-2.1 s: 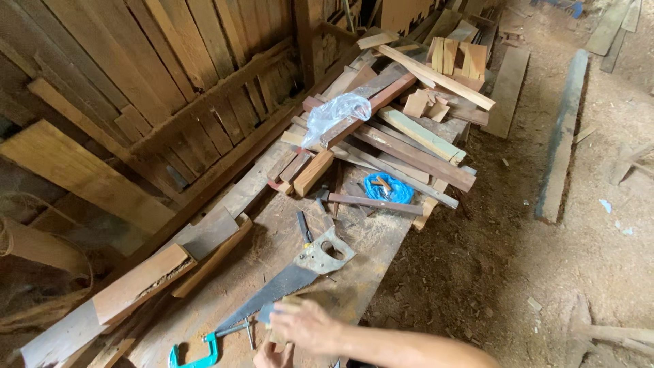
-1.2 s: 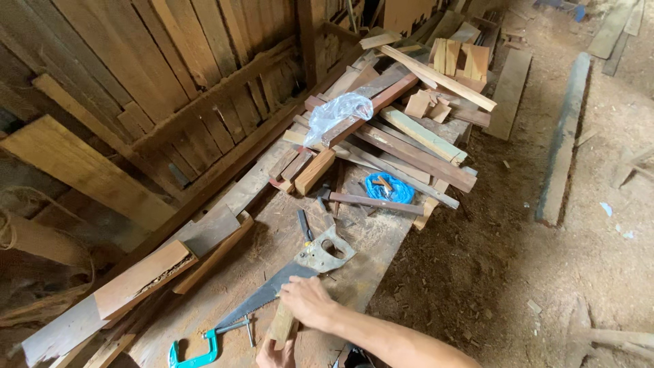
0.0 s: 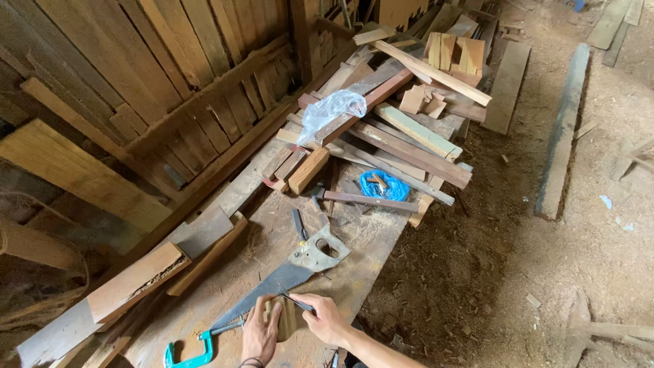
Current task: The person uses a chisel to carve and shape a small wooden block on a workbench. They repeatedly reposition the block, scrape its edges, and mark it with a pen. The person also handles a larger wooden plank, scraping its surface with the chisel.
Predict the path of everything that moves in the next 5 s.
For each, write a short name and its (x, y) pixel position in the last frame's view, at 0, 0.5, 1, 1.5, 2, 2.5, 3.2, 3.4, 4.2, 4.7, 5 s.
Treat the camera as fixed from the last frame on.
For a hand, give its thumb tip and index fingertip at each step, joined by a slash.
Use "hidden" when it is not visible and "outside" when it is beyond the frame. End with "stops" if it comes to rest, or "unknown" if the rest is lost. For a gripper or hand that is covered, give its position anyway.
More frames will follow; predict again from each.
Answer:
light wooden block: (283, 319) (287, 322) (291, 321) (293, 310) (298, 314) stops
grey sandpaper block: (299, 304) (277, 296) (279, 298) (273, 287) (285, 296) (287, 296) (294, 308) (280, 293) (299, 305) (293, 294) (297, 306)
left hand: (278, 304)/(273, 298) (267, 302)/(273, 305) (264, 311)/(277, 307) (272, 300)/(277, 297) (270, 305)/(281, 303) (270, 304)/(281, 301) (268, 304)/(278, 308) (273, 302)/(281, 307) (274, 298)/(286, 297) (276, 295)/(285, 300) (278, 294)/(284, 299)
right hand: (305, 315)/(291, 296) (300, 323)/(282, 305) (303, 321)/(282, 308) (299, 308)/(282, 294) (307, 309)/(289, 300) (318, 315)/(297, 303) (322, 330)/(297, 318) (306, 316)/(285, 299) (320, 331)/(301, 316) (315, 324)/(295, 305) (320, 335)/(302, 318)

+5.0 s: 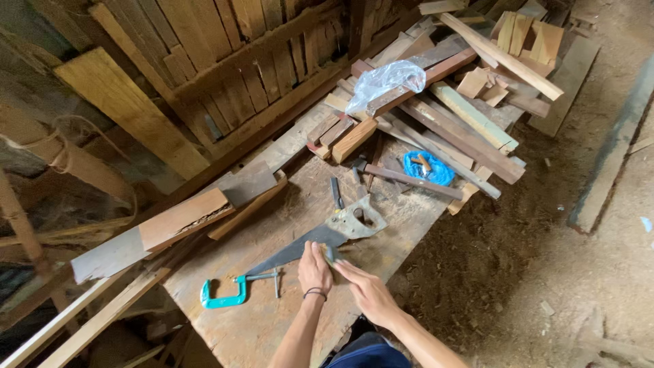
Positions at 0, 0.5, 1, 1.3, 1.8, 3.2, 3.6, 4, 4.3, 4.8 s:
light wooden block: (330, 266) (331, 264) (336, 255) (328, 264) (312, 253) (314, 247) (313, 248) (312, 256) (307, 265) (301, 270)
grey sandpaper block: (331, 255) (337, 254) (361, 274) (370, 269) (309, 230) (330, 243) (340, 231) (338, 236) (294, 259) (304, 238)
left hand: (315, 241)/(318, 247) (314, 241)/(319, 245) (320, 231)/(322, 239) (334, 281)/(326, 245) (321, 262)/(302, 250) (321, 257)/(302, 248) (322, 252)/(302, 241) (319, 257)/(295, 259) (312, 280)/(284, 277) (311, 278)/(283, 286)
right hand: (350, 283)/(335, 266) (356, 281)/(340, 264) (372, 283)/(358, 263) (382, 269)/(369, 256) (328, 255)/(314, 236) (354, 254)/(333, 249) (349, 234)/(340, 222) (341, 247)/(334, 228) (319, 276)/(299, 262) (324, 254)/(304, 238)

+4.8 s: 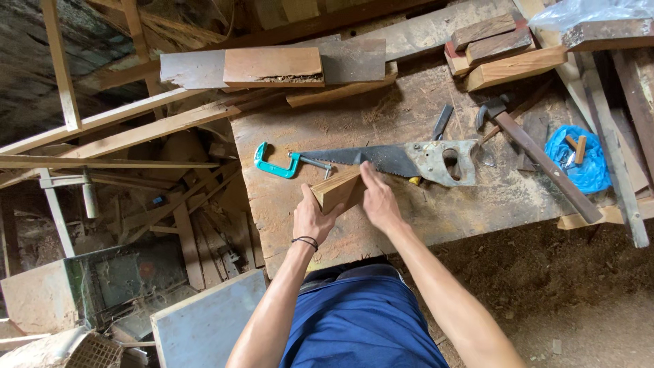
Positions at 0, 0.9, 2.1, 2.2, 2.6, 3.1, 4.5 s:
light wooden block: (338, 190) (340, 184) (346, 207) (336, 213) (339, 209) (339, 208) (332, 198)
grey sandpaper block: (362, 160) (318, 184) (362, 178) (332, 191) (346, 182) (363, 186) (373, 184)
left hand: (341, 204)/(313, 192) (334, 205)/(309, 195) (339, 228)/(324, 211) (339, 224)/(321, 209) (340, 221)/(327, 206) (341, 220)/(325, 204) (324, 215)/(309, 203)
right hand: (370, 189)/(363, 160) (342, 208)/(325, 191) (373, 192)/(352, 185) (360, 205)/(331, 201) (365, 194)/(343, 186) (380, 214)/(365, 192) (372, 197)/(372, 174)

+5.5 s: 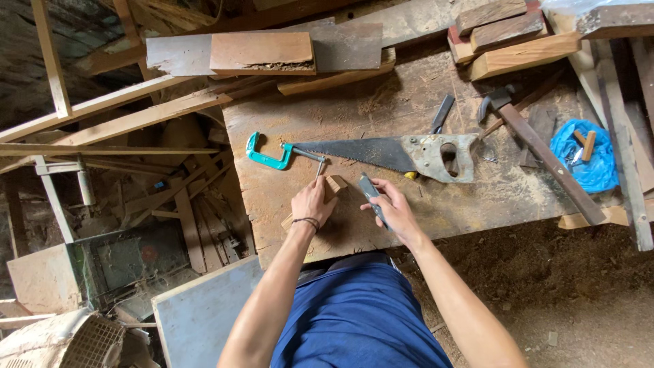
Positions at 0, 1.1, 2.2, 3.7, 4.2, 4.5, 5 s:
light wooden block: (325, 194) (337, 187) (347, 173) (317, 178) (308, 185) (327, 167) (399, 128)
grey sandpaper block: (373, 197) (355, 171) (340, 177) (402, 164) (378, 189) (385, 179) (451, 135)
left hand: (336, 199)/(320, 178) (348, 201)/(339, 170) (350, 195)/(346, 168) (334, 196)/(318, 174) (320, 179)/(296, 165) (320, 156)/(298, 151) (367, 130)/(360, 131)
right hand: (373, 197)/(368, 182) (372, 191)/(354, 175) (359, 192)/(349, 179) (395, 167)/(397, 153) (377, 201)/(383, 185) (383, 190)/(391, 179) (423, 136)/(428, 129)

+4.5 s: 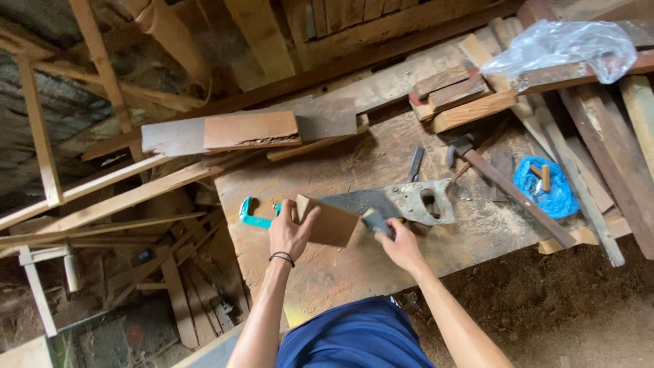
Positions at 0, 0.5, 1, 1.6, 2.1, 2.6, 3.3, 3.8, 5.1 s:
light wooden block: (329, 222) (383, 184) (445, 157) (480, 127) (481, 119) (485, 113) stops
grey sandpaper block: (378, 224) (433, 177) (494, 160) (539, 121) (523, 116) (462, 163) (462, 157) (424, 152) (403, 163)
hammer with a dark wooden handle: (512, 191) (512, 191) (512, 191) (512, 191) (512, 191) (515, 198) (514, 209) (514, 190) (514, 190)
left hand: (317, 210)/(295, 208) (357, 182)/(350, 183) (424, 168)/(412, 151) (445, 152)/(447, 131) (456, 141)/(448, 130) (458, 136)/(449, 121) (440, 144)/(438, 132) (384, 171)/(381, 168) (280, 193)/(277, 192)
right hand: (378, 234)/(383, 222) (408, 182)/(410, 175) (468, 169)/(472, 156) (500, 125)/(515, 126) (498, 125)/(521, 124) (467, 182)/(473, 163) (466, 175)/(475, 157) (420, 164)/(430, 140) (371, 165)/(365, 162)

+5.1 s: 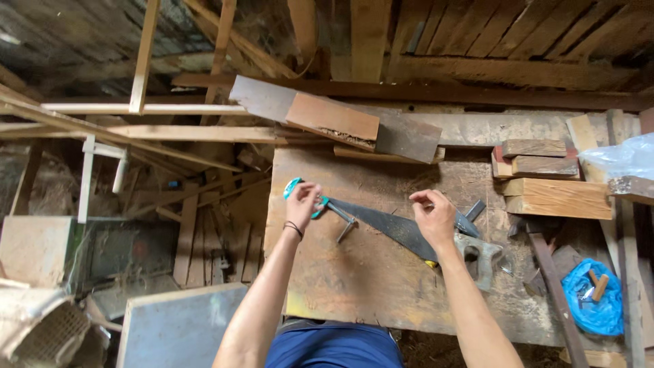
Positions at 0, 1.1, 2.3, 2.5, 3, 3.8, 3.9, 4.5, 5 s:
reddish-brown plank with a rotted edge: (332, 121) (327, 130) (329, 210) (317, 218) (318, 221) (329, 215) (334, 219) (381, 229) (408, 242)
hand saw: (421, 239) (421, 239) (421, 239) (421, 239) (421, 239) (421, 239) (421, 239) (411, 260) (403, 268)
left hand: (318, 188)/(315, 185) (286, 133)/(300, 136) (296, 210)/(300, 215) (290, 216)/(293, 224) (298, 218)/(296, 228) (302, 219)/(303, 222) (305, 221)/(306, 223) (334, 222)/(332, 222) (362, 238)/(362, 232)
right hand: (419, 204)/(414, 198) (352, 166)/(369, 130) (299, 241)/(309, 203) (344, 217)/(360, 191) (351, 212)/(352, 195) (425, 216)/(431, 212) (453, 220)/(455, 220) (455, 305)/(486, 293) (448, 305)/(459, 308)

